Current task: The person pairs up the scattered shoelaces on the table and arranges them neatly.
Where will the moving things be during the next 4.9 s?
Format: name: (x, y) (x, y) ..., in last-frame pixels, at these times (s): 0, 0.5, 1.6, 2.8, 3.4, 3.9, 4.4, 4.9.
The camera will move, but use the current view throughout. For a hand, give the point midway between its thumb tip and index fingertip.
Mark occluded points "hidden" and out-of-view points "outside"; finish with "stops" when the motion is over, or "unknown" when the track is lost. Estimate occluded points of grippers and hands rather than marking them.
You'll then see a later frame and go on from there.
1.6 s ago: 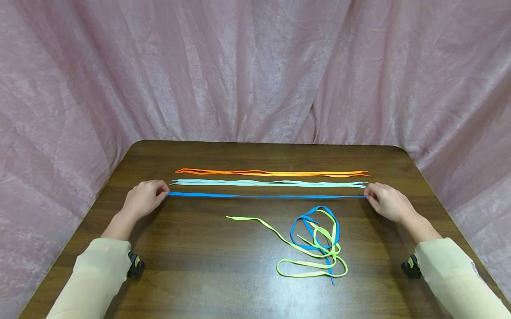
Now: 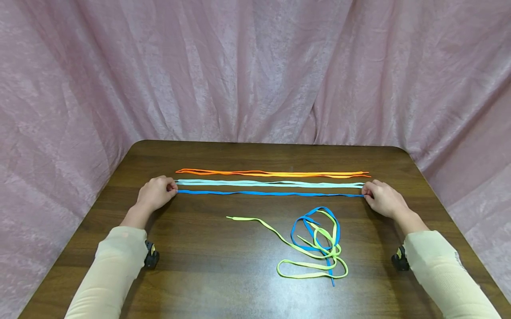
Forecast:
left hand: (174, 191) (174, 191) (195, 194) (236, 216) (246, 220) (258, 219) (276, 214) (295, 213)
right hand: (362, 196) (361, 197) (344, 198) (297, 218) (294, 217) (304, 202) (317, 200) (323, 204)

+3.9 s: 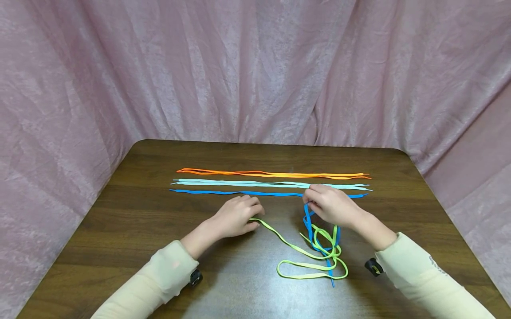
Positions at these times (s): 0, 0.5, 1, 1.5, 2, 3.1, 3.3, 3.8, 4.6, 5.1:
blue shoelace: (310, 225) (317, 224) (321, 224) (323, 225) (323, 226) (313, 233) (310, 228) (297, 226) (280, 215) (275, 216)
left hand: (258, 219) (276, 214) (295, 213) (303, 216) (301, 217) (269, 216) (259, 215) (235, 216) (209, 213) (192, 209)
right hand: (305, 203) (317, 201) (324, 204) (326, 209) (326, 210) (347, 209) (350, 209) (358, 208) (367, 212) (368, 218)

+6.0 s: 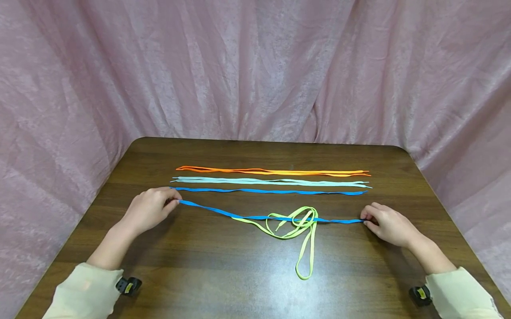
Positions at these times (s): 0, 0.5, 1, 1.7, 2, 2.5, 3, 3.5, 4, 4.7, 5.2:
blue shoelace: (271, 218) (271, 218) (272, 218) (263, 218) (263, 217) (261, 218) (265, 210) (265, 202) (262, 202) stops
left hand: (179, 200) (180, 201) (181, 201) (180, 200) (180, 200) (178, 200) (170, 200) (164, 199) (158, 199) (152, 199) (151, 198)
right hand: (360, 221) (332, 210) (297, 209) (268, 217) (261, 219) (262, 218) (272, 213) (294, 208) (313, 207) (337, 207) (352, 207)

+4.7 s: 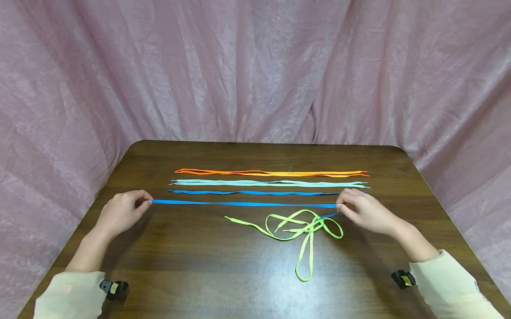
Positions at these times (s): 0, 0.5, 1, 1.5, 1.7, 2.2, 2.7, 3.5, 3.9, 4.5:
blue shoelace: (255, 204) (256, 205) (259, 205) (263, 208) (264, 207) (266, 203) (268, 198) stops
left hand: (150, 202) (149, 201) (152, 201) (156, 205) (158, 205) (164, 200) (169, 194) stops
right hand: (335, 208) (350, 207) (362, 206) (367, 207) (367, 206) (366, 202) (364, 199) (363, 195) stops

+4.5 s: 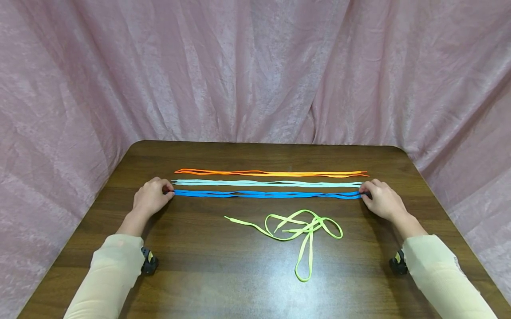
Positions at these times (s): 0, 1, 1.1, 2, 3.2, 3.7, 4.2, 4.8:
neon green shoelace: (284, 239) (284, 239) (284, 239) (284, 239) (280, 239) (277, 232) (276, 227) (272, 223)
left hand: (171, 192) (207, 198) (212, 200) (238, 222) (236, 218) (235, 215) (229, 214) (217, 212)
right hand: (359, 194) (336, 195) (333, 196) (302, 216) (282, 229) (281, 235) (285, 231) (291, 229)

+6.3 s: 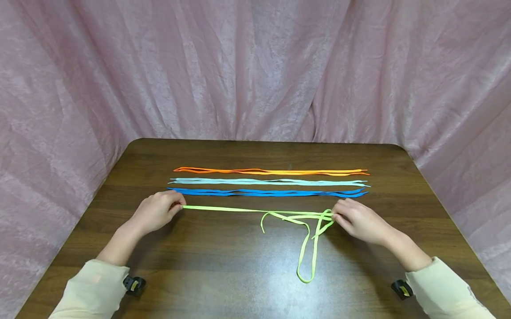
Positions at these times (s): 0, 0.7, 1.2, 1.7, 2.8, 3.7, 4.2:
left hand: (182, 206) (172, 205) (162, 203) (159, 204) (163, 201) (169, 201) (169, 201)
right hand: (331, 218) (345, 217) (356, 215) (363, 213) (364, 205) stops

